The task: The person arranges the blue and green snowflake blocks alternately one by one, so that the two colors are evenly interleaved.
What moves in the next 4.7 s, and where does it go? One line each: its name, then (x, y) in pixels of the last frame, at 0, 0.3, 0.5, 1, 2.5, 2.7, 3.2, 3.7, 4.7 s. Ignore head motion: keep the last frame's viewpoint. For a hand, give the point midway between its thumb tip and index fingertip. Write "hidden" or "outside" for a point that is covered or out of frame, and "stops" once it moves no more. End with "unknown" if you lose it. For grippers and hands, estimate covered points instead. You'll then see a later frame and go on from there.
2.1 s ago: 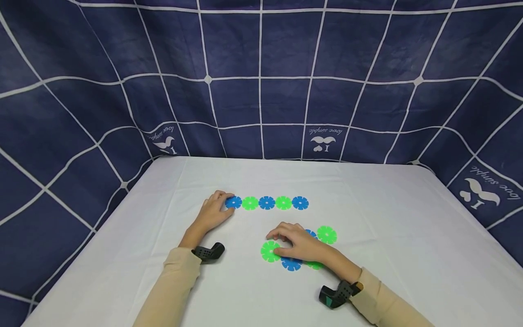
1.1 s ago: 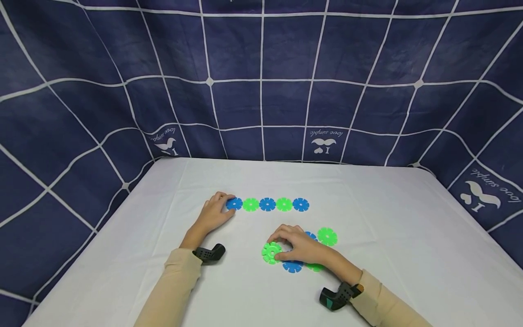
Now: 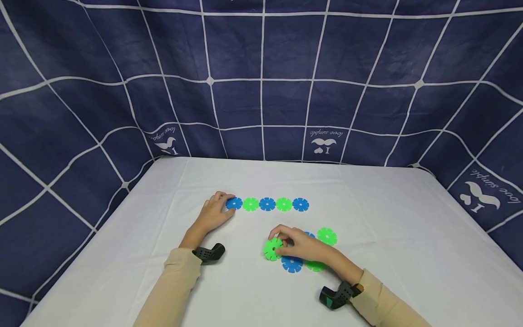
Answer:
green snowflake block: (274, 249) (276, 243) (280, 239) (299, 217) (319, 203) stops
right hand: (269, 249) (272, 244) (275, 238) (296, 215) (320, 204) (321, 205) (321, 205) (319, 208) (318, 209)

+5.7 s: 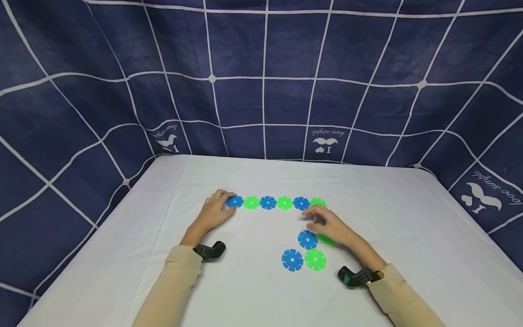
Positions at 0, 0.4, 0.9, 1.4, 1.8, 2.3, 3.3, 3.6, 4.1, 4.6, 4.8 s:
blue snowflake block: (307, 240) (307, 240) (307, 239) (307, 238) (308, 235) (312, 230) (338, 202) (337, 204) stops
right hand: (303, 223) (300, 236) (299, 239) (300, 240) (302, 236) (311, 228) (336, 198) (337, 201) (335, 204) (332, 206) (331, 207)

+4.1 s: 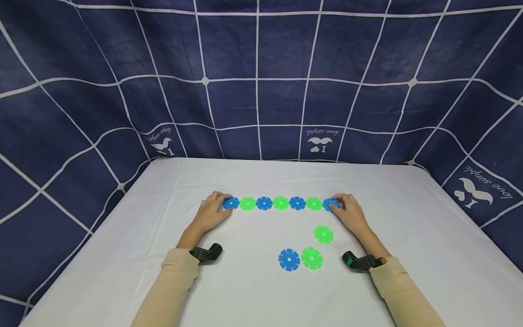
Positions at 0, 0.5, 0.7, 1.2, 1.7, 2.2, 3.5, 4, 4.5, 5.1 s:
right hand: (331, 202) (328, 205) (327, 206) (327, 205) (327, 205) (330, 204) (318, 235) (318, 236) (318, 236) (328, 228)

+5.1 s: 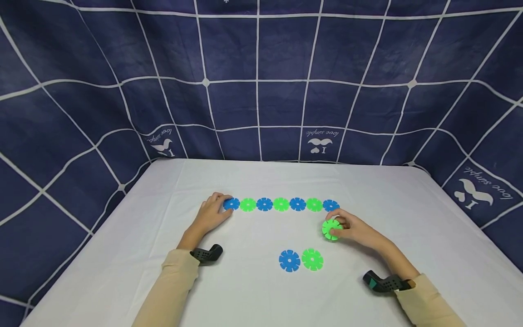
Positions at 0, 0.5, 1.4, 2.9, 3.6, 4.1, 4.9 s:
green snowflake block: (332, 230) (347, 209) stops
right hand: (328, 229) (347, 209) (355, 208) (343, 209) (304, 244) (291, 258) (290, 261)

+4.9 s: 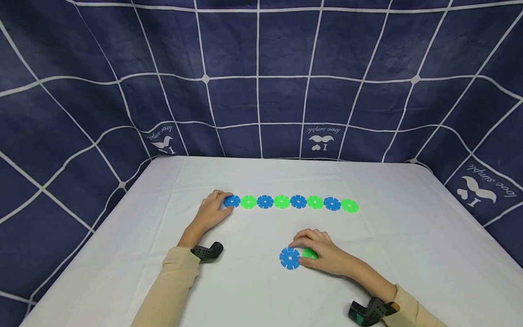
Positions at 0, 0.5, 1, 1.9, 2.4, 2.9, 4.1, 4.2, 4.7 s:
blue snowflake block: (289, 258) (290, 258) (290, 257) (294, 257) (307, 238) (334, 212) (368, 203) stops
right hand: (291, 259) (290, 261) (290, 260) (293, 256) (308, 235) (337, 210) (376, 203) stops

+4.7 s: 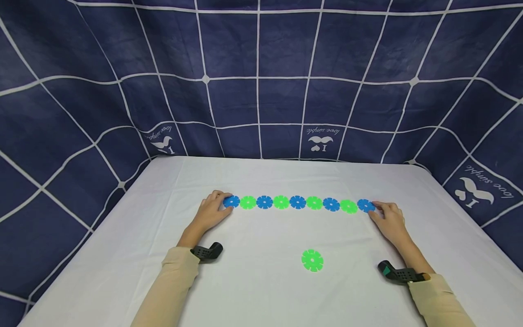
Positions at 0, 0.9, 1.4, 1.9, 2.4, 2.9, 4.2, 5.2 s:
green snowflake block: (312, 260) (312, 260) (312, 260) (312, 260) (312, 260) (312, 260) (311, 257) (349, 215)
right hand: (374, 208) (368, 210) (368, 210) (368, 210) (344, 211) (306, 249) (306, 257) (349, 211)

